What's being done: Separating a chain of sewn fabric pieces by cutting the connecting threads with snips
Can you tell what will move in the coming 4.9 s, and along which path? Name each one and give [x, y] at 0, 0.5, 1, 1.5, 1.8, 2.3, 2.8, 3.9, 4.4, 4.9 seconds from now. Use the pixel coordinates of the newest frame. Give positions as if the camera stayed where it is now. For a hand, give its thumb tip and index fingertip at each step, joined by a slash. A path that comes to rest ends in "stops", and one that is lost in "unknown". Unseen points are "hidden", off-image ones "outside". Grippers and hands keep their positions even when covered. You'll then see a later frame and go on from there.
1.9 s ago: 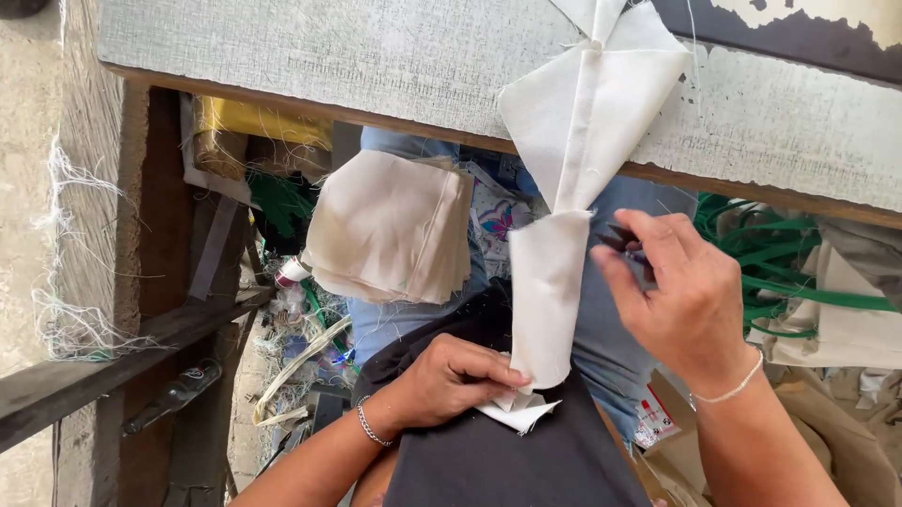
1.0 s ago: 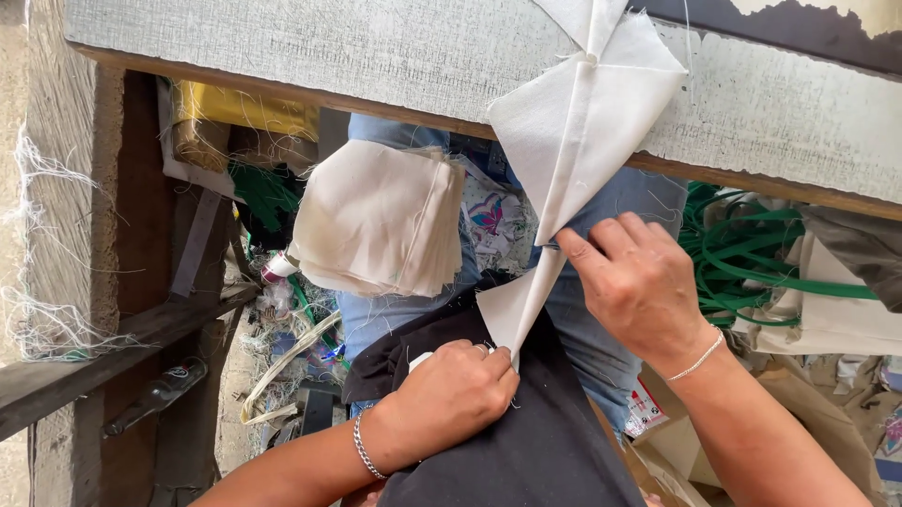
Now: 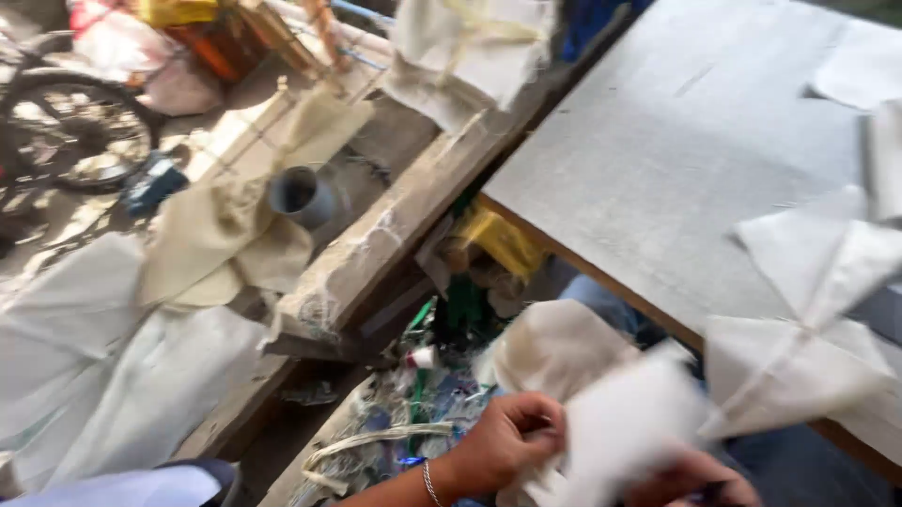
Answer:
black thread snips: [710, 482] [680, 452] [650, 424] [614, 395] [608, 411] [584, 389] [572, 417] [592, 405] [643, 444] [685, 445]
white fabric square: outside [518, 485] [477, 458] [472, 348] [443, 321] [519, 359] [516, 335] [555, 349] [575, 356] [602, 332]
white fabric square: [574, 426] [521, 412] [565, 390] [555, 348] [551, 351] [580, 324] [580, 324] hidden hidden hidden
white fabric square: [782, 369] [782, 369] [782, 369] [782, 369] [782, 369] [782, 369] [782, 369] [782, 369] [750, 356] [707, 386]
white fabric square: [817, 261] [817, 261] [817, 261] [817, 261] [817, 261] [817, 261] [817, 261] [817, 261] [817, 261] [799, 248]
left hand: [575, 448]/[573, 446] [591, 438]/[601, 403] [516, 438]/[537, 377] [514, 308]/[509, 301] [486, 302]/[483, 276] [513, 309]/[510, 283] [523, 319]/[526, 304] [595, 316]/[579, 310] [613, 344]/[614, 324] [763, 360]/[742, 323]

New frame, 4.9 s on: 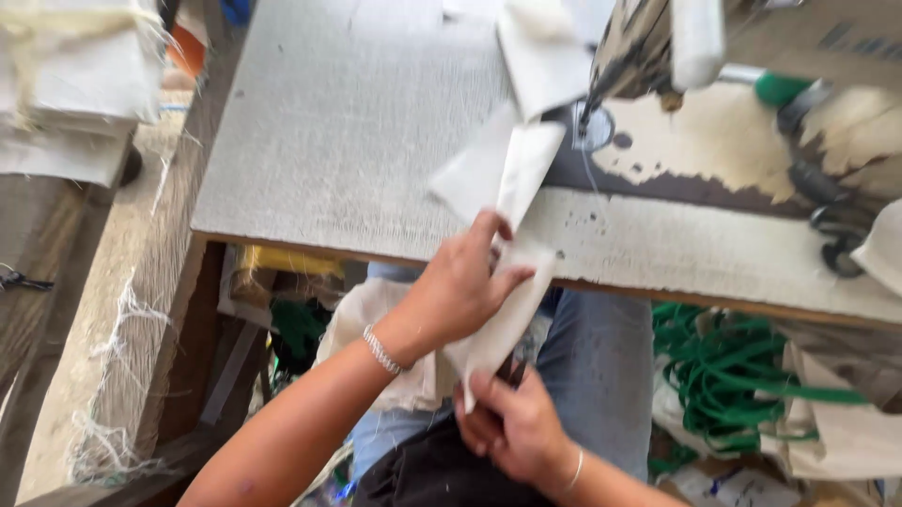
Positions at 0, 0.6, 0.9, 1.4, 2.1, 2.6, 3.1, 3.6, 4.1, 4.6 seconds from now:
black thread snips: [512, 373] [521, 371] [480, 371] [537, 384] [481, 380] [505, 425] [453, 344] [463, 332] [447, 364] [404, 459]
white fabric square: [500, 317] [454, 412] [447, 411] [356, 473] [360, 473] [343, 467] [251, 443] [238, 422] [250, 424] [313, 374]
white fabric square: [496, 169] [471, 277] [472, 277] [428, 407] [434, 435] [432, 436] [378, 388] [393, 337] [388, 335] [382, 338]
white fabric square: [544, 59] [509, 166] [512, 169] [487, 266] [485, 276] stops
white fabric square: [472, 8] [454, 93] [446, 132] [433, 190] [448, 204] stops
left hand: [528, 271]/[502, 246] [481, 399]/[476, 337] [486, 400]/[476, 326] [429, 500]/[452, 468] outside [444, 505]/[441, 506] [313, 404]/[323, 331] [268, 420]/[263, 387] [232, 427]/[251, 415] [344, 390]/[332, 380]
right hand: [481, 368]/[468, 396] [512, 385]/[514, 363] [493, 366]/[486, 361] [519, 392]/[521, 370] [506, 372]/[494, 379] [473, 428]/[494, 440] [426, 347]/[426, 351] [438, 324]/[447, 333] [430, 356]/[450, 315] [382, 440]/[385, 421]

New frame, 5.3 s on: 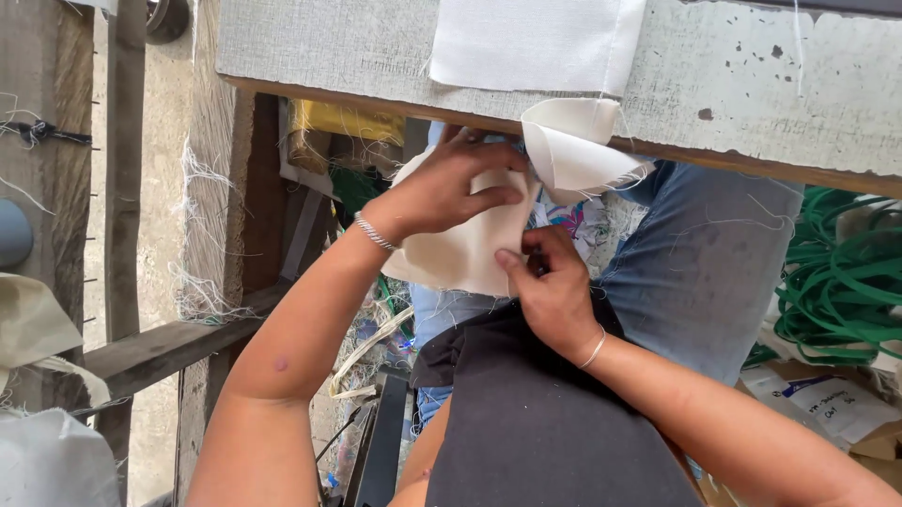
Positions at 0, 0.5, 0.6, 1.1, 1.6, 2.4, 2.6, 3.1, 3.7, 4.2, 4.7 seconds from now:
black thread snips: [536, 262] [487, 257] [505, 253] [612, 269] [594, 273] [562, 280] [551, 284] [610, 248] [579, 250] [569, 247] [538, 265]
white fabric square: [458, 239] [405, 233] [439, 223] [409, 221] stops
white fabric square: [578, 146] [578, 146] [578, 146] [544, 180] [523, 309] [503, 344] [503, 349] [487, 396] [479, 411] [469, 419] [413, 374]
white fabric square: [538, 42] [538, 42] [538, 42] [538, 42] [499, 95] [497, 170] [499, 177] [495, 299] [495, 308] [493, 318] [415, 272]
white fabric square: hidden hidden hidden hidden outside [551, 37] [551, 37] [546, 157] [530, 154] [545, 151] [545, 151]
white fabric square: hidden hidden hidden hidden hidden hidden hidden [643, 33] [666, 9] stops
left hand: [521, 206]/[519, 178] [399, 172]/[395, 165] [435, 171]/[429, 158] [491, 128]/[515, 136] [538, 215]/[513, 205] [555, 303]/[546, 222] [554, 323]/[547, 237] [510, 400]/[538, 352] [503, 417]/[546, 369] [492, 419]/[538, 374] [423, 343]/[449, 290]
right hand: [502, 251]/[513, 249] [451, 262]/[457, 244] [477, 255]/[488, 238] [578, 245]/[587, 244] [559, 381]/[574, 357] [582, 280]/[573, 273] [573, 284]/[565, 277] [640, 233]/[627, 243] [598, 235]/[592, 241] [610, 246]/[590, 244] [497, 272]/[477, 262]

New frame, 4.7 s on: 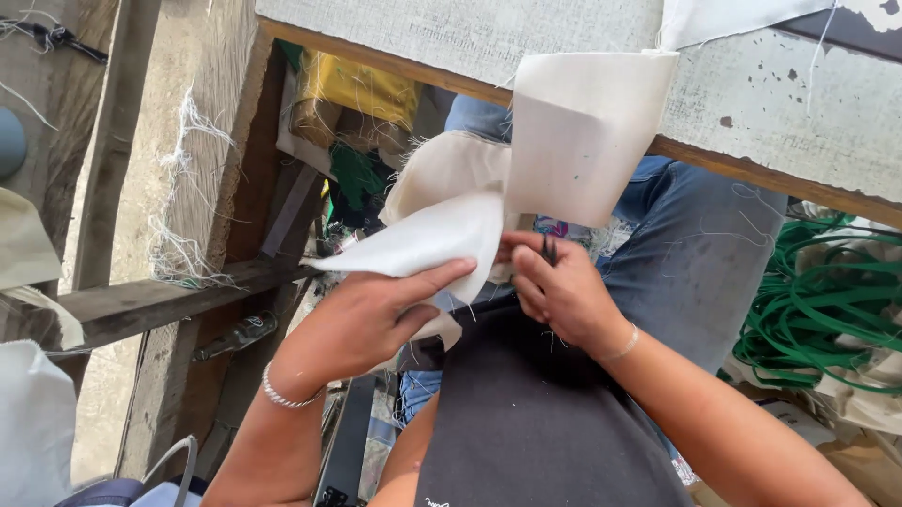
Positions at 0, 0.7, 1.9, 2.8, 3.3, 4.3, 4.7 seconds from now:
black thread snips: [548, 251] [533, 233] [498, 247] [611, 212] [652, 227] [616, 238] [614, 236]
white fabric square: [434, 332] [415, 291] [456, 285] [437, 198] [444, 185] [452, 194] [452, 194]
white fabric square: [430, 242] [443, 198] [460, 169] hidden hidden hidden hidden
white fabric square: [585, 134] [585, 134] [585, 134] [585, 134] [582, 152] [532, 300] [532, 296]
white fabric square: [733, 17] [733, 17] [733, 17] [733, 17] [733, 17] [690, 114] [689, 115]
left hand: [432, 312]/[465, 262] [431, 283]/[429, 209] [455, 288]/[438, 231] [463, 252]/[460, 263] [497, 255]/[496, 243] [586, 251]/[619, 200] [581, 257]/[619, 196]
right hand: [510, 252]/[486, 243] [499, 227]/[506, 189] [460, 270]/[447, 239] [553, 197]/[553, 180] [605, 214]/[611, 221] [635, 240]/[631, 221] [630, 241]/[624, 224]

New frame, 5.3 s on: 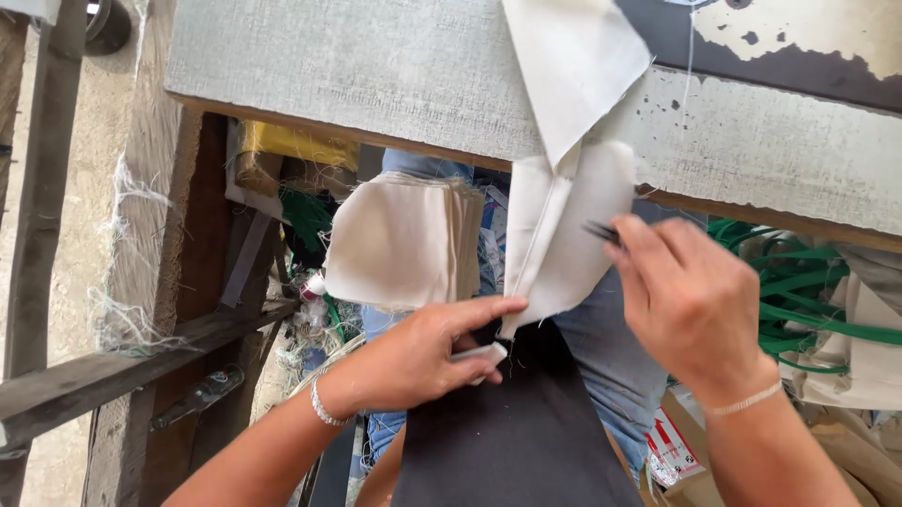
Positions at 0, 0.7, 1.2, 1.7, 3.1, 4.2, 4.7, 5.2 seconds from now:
black thread snips: [603, 232] [562, 214] [559, 291] [487, 343] [403, 332] [596, 221] [549, 330] [562, 245]
white fabric square: [479, 358] [404, 359] [402, 372] [283, 416] [332, 322] [367, 233] stops
white fabric square: [564, 237] [525, 295] [527, 316] [383, 365] [397, 242] hidden hidden hidden
white fabric square: [571, 70] [564, 102] [564, 102] [564, 102] [564, 102] [482, 104] [459, 298] [476, 296]
white fabric square: hidden [474, 17] [474, 17] [474, 17] [474, 17] outside [449, 67] [496, 111]
left hand: [495, 359]/[529, 306] [484, 404]/[530, 353] [470, 416]/[516, 382] [339, 388]/[347, 358] [332, 273]/[314, 270] [562, 167]/[571, 156] [481, 213]/[457, 204] [516, 257]/[513, 216]
right hand: [605, 249]/[608, 228] [593, 213]/[576, 212] [521, 292]/[535, 307] [426, 380]/[444, 374] [373, 347]/[369, 333] [564, 203]/[549, 229] [526, 312]/[524, 342] [561, 253]/[565, 225]

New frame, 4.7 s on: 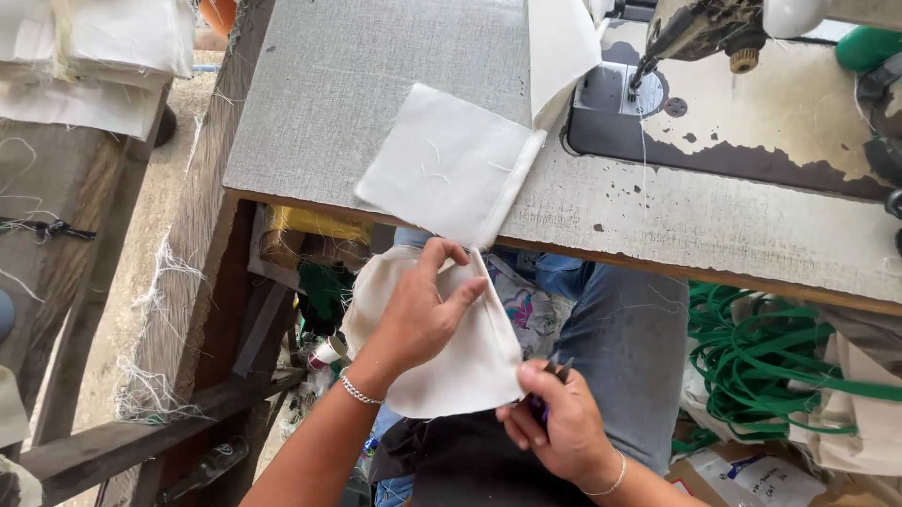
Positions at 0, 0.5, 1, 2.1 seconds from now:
black thread snips: [550, 383] [554, 303] [547, 292] [606, 221]
white fabric square: [465, 352] [480, 349] [517, 333] [527, 388]
white fabric square: [451, 162] [491, 195] [518, 192] [492, 260]
white fabric square: [561, 56] [560, 97] [584, 116] [567, 134]
left hand: [482, 277]/[461, 270] [514, 315]/[509, 279] [532, 307]/[533, 271] [520, 401]/[527, 314]
right hand: [527, 366]/[526, 395] [554, 311]/[555, 285] [558, 297]/[553, 280] [627, 220]/[619, 213]

